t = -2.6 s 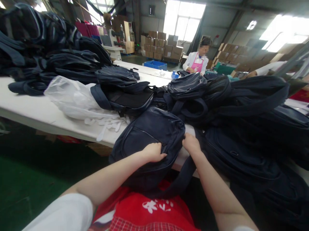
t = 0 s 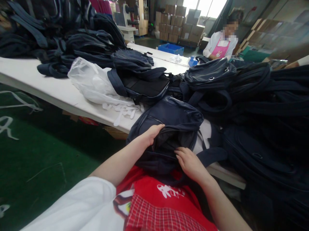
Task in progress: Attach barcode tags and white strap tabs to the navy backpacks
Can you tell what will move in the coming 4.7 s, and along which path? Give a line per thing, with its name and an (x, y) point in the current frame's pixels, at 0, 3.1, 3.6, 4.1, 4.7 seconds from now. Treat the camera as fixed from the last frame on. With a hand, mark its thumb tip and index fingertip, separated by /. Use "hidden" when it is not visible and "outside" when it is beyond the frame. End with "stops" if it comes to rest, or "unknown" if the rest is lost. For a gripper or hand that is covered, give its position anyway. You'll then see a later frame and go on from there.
navy backpack: (167, 132) hidden hidden hidden (157, 127)
white strap tab piece: hidden hidden hidden (100, 92) (169, 116)

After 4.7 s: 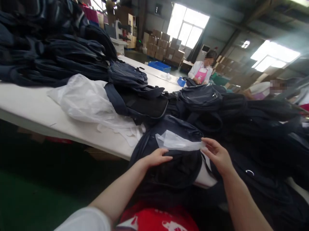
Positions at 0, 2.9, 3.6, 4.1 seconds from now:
navy backpack: (167, 154) (176, 150) (177, 154) (176, 156)
left hand: (173, 159)/(172, 160) (190, 156)/(186, 158) (176, 197)/(174, 196) (171, 204)/(177, 192)
right hand: (201, 148)/(201, 140) (176, 178)/(173, 173) (182, 201)/(179, 200) (187, 206)/(187, 211)

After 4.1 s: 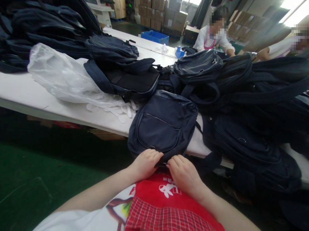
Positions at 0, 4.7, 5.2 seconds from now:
navy backpack: (163, 127) (231, 60) (231, 60)
navy backpack: (127, 80) (130, 81) (124, 65)
left hand: (157, 166)/(163, 157) (114, 84)/(117, 91) (147, 53)/(145, 61)

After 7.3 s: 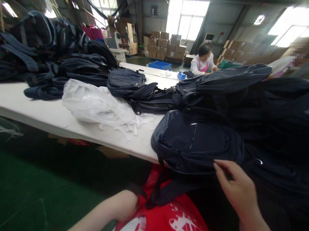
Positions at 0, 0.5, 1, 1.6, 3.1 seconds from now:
left hand: (136, 210)/(137, 214) (174, 152)/(175, 149) (174, 150)/(176, 147) (174, 151)/(176, 146) (190, 147)/(188, 150)
right hand: (217, 168)/(215, 163) (181, 167)/(178, 168) (178, 167)/(178, 170) (212, 168)/(210, 172) (246, 169)/(243, 168)

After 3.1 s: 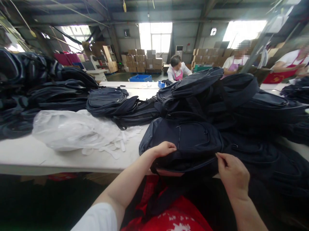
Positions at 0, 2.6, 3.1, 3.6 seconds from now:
navy backpack: (182, 146) (157, 139) stops
white strap tab piece: hidden hidden (93, 144) (146, 162)
left hand: (176, 149)/(176, 152) (106, 141)/(104, 139) (110, 144)/(106, 138) (158, 203)/(166, 183)

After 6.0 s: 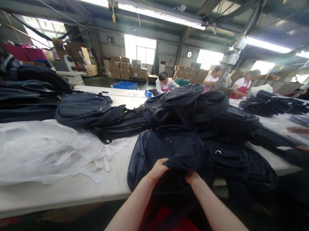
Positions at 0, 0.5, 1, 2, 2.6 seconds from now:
navy backpack: (169, 162) (170, 162) (171, 162) (177, 163) (178, 160)

